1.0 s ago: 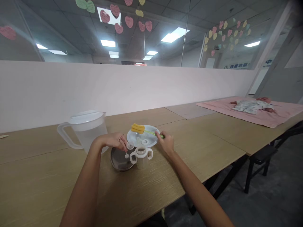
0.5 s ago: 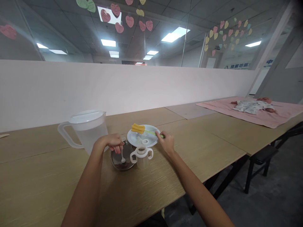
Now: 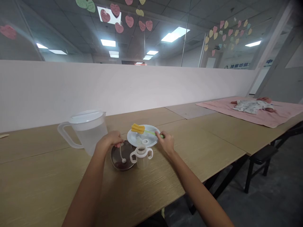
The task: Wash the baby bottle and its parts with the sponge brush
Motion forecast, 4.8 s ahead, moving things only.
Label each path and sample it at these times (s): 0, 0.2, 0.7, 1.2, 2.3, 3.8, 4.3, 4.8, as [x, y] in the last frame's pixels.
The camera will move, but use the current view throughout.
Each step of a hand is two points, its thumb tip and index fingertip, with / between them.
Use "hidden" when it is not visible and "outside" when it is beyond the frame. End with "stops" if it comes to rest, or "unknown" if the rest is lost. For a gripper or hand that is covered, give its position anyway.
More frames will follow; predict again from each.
yellow sponge brush with green handle: [144, 131] [145, 130] [147, 128] [147, 126] [147, 126] [144, 133] [153, 124] [150, 126]
left hand: [124, 143]/[120, 146] [133, 137]/[134, 138] [139, 138]/[138, 140] [131, 123]/[125, 118] [131, 123]/[130, 121] [130, 123]/[129, 124] [130, 121]/[129, 123] [130, 122]/[129, 126]
right hand: [157, 132]/[159, 138] [157, 131]/[160, 138] [158, 130]/[160, 137] [159, 130]/[161, 137] [160, 130]/[163, 138] [157, 133]/[161, 141] [163, 128]/[166, 137] [161, 130]/[164, 138]

